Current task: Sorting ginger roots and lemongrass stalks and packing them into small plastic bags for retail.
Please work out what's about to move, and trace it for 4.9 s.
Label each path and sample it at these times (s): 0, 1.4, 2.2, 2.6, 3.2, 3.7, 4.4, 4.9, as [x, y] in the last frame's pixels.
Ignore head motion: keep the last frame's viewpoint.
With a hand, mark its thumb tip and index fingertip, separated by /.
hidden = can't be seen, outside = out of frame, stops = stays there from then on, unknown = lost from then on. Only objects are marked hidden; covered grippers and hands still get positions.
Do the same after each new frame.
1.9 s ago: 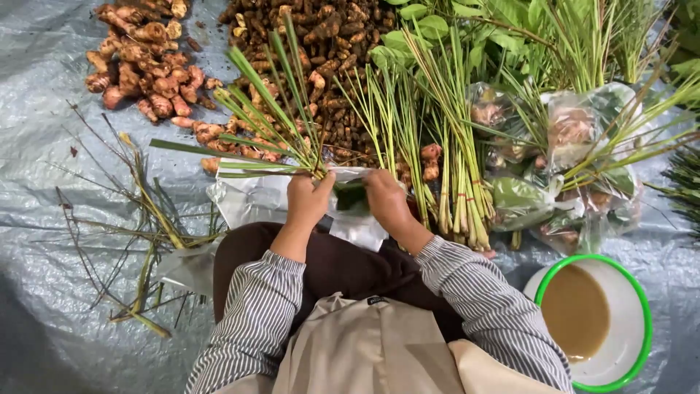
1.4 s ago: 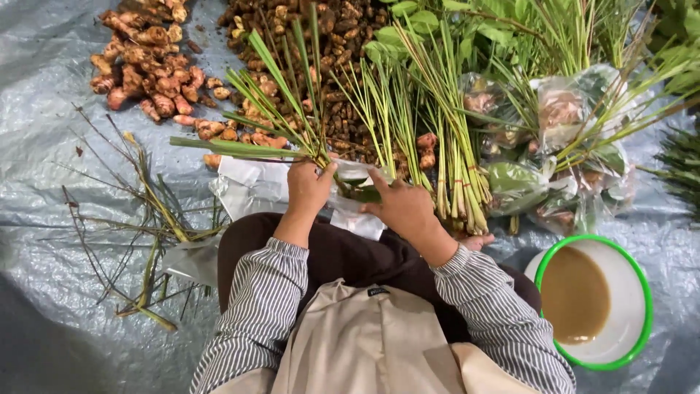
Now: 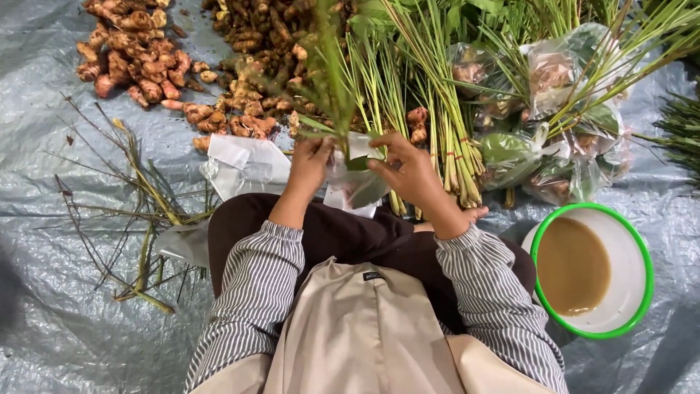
clear bag filled with leaves and lemongrass: [354, 177] [365, 182] [352, 185] [373, 186] [369, 195] [365, 194] [365, 189] [374, 197]
left hand: [330, 143]/[337, 151] [376, 178]/[375, 150] [354, 152]/[353, 154] [360, 170]/[376, 157] [364, 164]/[355, 151] [370, 166]/[353, 130] [357, 161]/[361, 148] [366, 173]/[375, 168]
right hand: [365, 164]/[369, 145] [371, 159]/[375, 170] [351, 169]/[346, 156] [372, 151]/[360, 141] [370, 163]/[377, 158] [362, 157]/[360, 164] [374, 152]/[367, 153] [378, 153]/[374, 155]

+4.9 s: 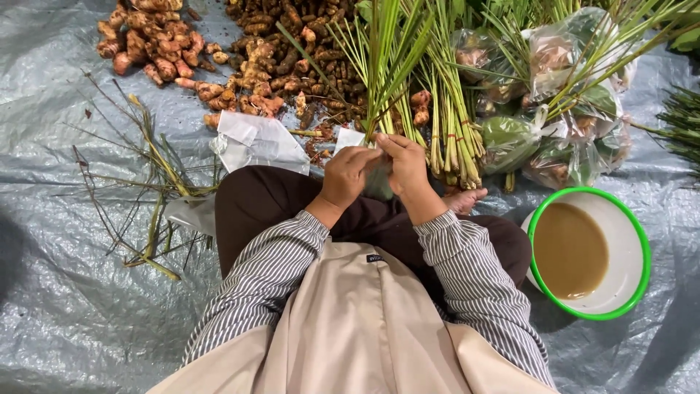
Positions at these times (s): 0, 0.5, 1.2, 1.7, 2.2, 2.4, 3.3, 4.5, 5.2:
clear bag filled with leaves and lemongrass: [377, 178] [373, 178] [364, 173] [360, 174] [358, 176] [360, 176] [362, 171] [360, 162] [366, 169]
left hand: [370, 153]/[379, 148] [362, 153]/[371, 156] [360, 162]/[370, 157] [354, 159]/[361, 154] [358, 151]/[361, 160] [362, 151]/[364, 160] [360, 147]/[362, 145] [333, 122]/[329, 132] [360, 138]/[359, 142]
right hand: [383, 134]/[379, 137] [384, 158]/[375, 142] [383, 141]/[378, 150] [364, 160]/[367, 148] [365, 160]/[365, 152] [374, 155]/[373, 153] [371, 147]/[376, 153] [383, 146]/[387, 152] [369, 159]/[376, 147]

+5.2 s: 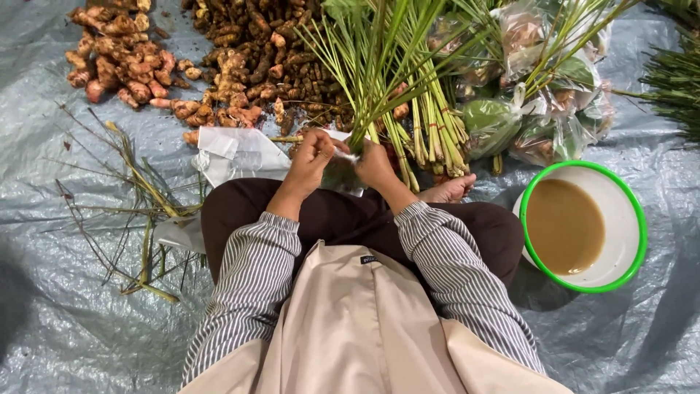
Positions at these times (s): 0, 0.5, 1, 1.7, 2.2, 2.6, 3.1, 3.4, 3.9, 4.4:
clear bag filled with leaves and lemongrass: [343, 172] [476, 76] [472, 89] [457, 95] stops
small translucent plastic bag: hidden [328, 162] [328, 162] [328, 162] [328, 162] [328, 162] [328, 162] [323, 159] [368, 116] [438, 109]
small translucent plastic bag: hidden [328, 162] [328, 162] [328, 162] [328, 162] [328, 162] [328, 162] [323, 159] [368, 116] [438, 109]
left hand: [333, 141]/[333, 146] [315, 142]/[315, 134] [303, 138]/[296, 130] [175, 226]/[168, 224] [144, 204]/[144, 202] [192, 204]/[189, 200] [263, 200]/[260, 196] [268, 203]/[265, 199] [324, 240]/[318, 210] [327, 242]/[335, 217]
right hand: [349, 160]/[355, 147] [495, 57]/[508, 64] [491, 76]/[500, 78] [439, 184]/[435, 172] [422, 192]/[417, 182] [398, 179]/[394, 169] [341, 166]/[341, 129] [354, 156]/[360, 148] [429, 101]/[430, 100] [477, 122]/[448, 112]

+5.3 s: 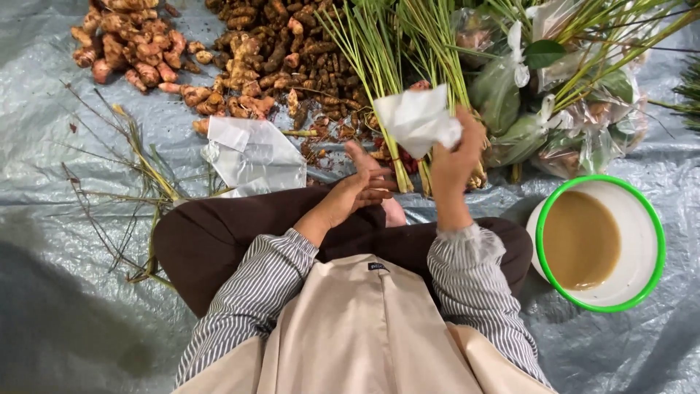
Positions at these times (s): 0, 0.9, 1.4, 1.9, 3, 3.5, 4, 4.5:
small translucent plastic bag: [418, 119] [313, 168] [343, 159] [327, 159] [334, 175] [326, 175] [317, 174] [261, 153]
small translucent plastic bag: [418, 119] [334, 153] [367, 142] [346, 146] [361, 156] [364, 155] [396, 139] [436, 138]
left hand: [365, 167]/[387, 168] [345, 168]/[335, 151] [351, 172]/[346, 164] [351, 165]/[333, 175] [351, 170]/[341, 169] [352, 166]/[349, 162] [332, 155]/[333, 165] [276, 146]/[270, 155]
right hand: [439, 138]/[450, 107] [366, 183]/[387, 130] [407, 142]/[404, 144] [384, 158]/[397, 143] [357, 172]/[360, 175] [359, 171]/[363, 166] [431, 134]/[430, 139] [469, 126]/[471, 126]

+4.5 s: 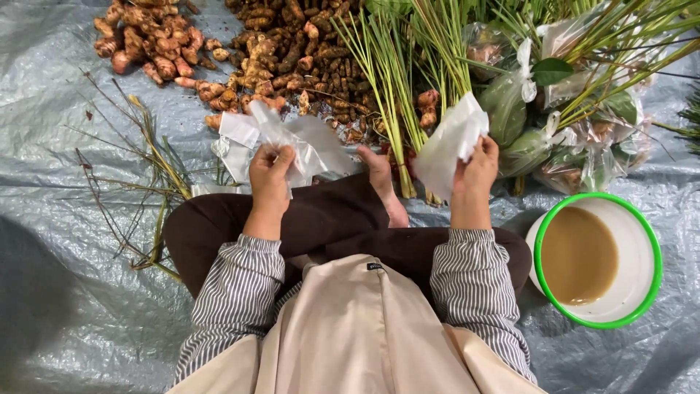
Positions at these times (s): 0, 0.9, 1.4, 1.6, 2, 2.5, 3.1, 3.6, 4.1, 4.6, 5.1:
small translucent plastic bag: [306, 147] [361, 175] [360, 188] [368, 176] [370, 194] [336, 187] [329, 186] [350, 190] [356, 202] [373, 201] [375, 211]
small translucent plastic bag: [451, 146] [408, 126] [408, 126] [408, 126] [408, 126] [397, 125] [326, 114] stops
reddish ginger root: [429, 106] [429, 106] [429, 106] [429, 106] [429, 106] [428, 104] [426, 102] [430, 107] [359, 188] [359, 202] [371, 206]
left hand: [294, 145]/[288, 153] [308, 167]/[301, 175] [348, 188]/[345, 176] [350, 206]/[360, 194] [357, 221]/[358, 226] [302, 181]/[306, 192] [291, 180]/[303, 192] [311, 181]/[326, 186] [324, 178]/[340, 195] [332, 186]/[340, 208] [336, 187]/[344, 202]
right hand: [482, 136]/[484, 137] [412, 163]/[416, 169] [356, 208]/[358, 208] [371, 195]/[387, 164] [368, 209]/[372, 172] [402, 133]/[427, 129] [400, 119]/[415, 110] [430, 119]/[431, 119] [354, 208]/[368, 166] [366, 182]/[362, 153] [408, 179]/[400, 169]

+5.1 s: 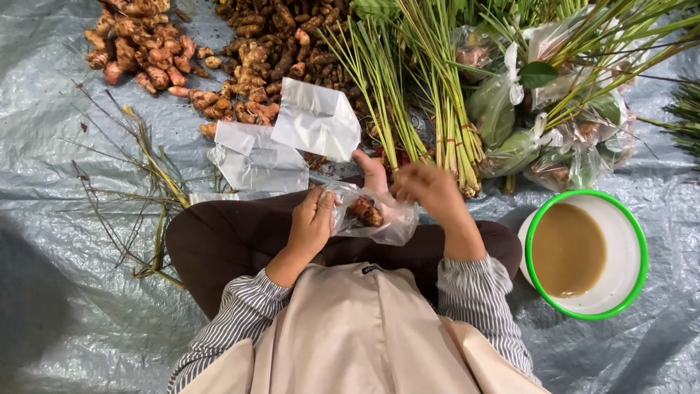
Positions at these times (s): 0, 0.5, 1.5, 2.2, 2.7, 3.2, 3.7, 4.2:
small translucent plastic bag: [370, 216] [370, 215] [370, 201] [347, 197] [347, 192] stops
reddish ginger root: [365, 211] [365, 211] hidden [339, 197] [337, 192] [341, 195] [344, 197] [347, 200]
small tied lemongrass bundle: [406, 131] [406, 134] [327, 123] [287, 153] [271, 148] [286, 133] [252, 155] [262, 154]
tan ginger root: hidden hidden hidden hidden [405, 122] [360, 164] [342, 184] [340, 182]
left hand: [330, 193]/[338, 207] [327, 192]/[341, 201] [352, 182]/[348, 180] [325, 187]/[321, 182] [320, 182]/[310, 174] [322, 179]/[317, 174] [312, 177]/[306, 178] [313, 175]/[306, 192]
right hand: [401, 182]/[393, 172] [403, 178]/[415, 156] [348, 194]/[350, 176] [398, 140]/[400, 133] [402, 137]/[416, 130] [355, 168]/[362, 154] [344, 193]/[358, 175] [362, 182]/[359, 165]

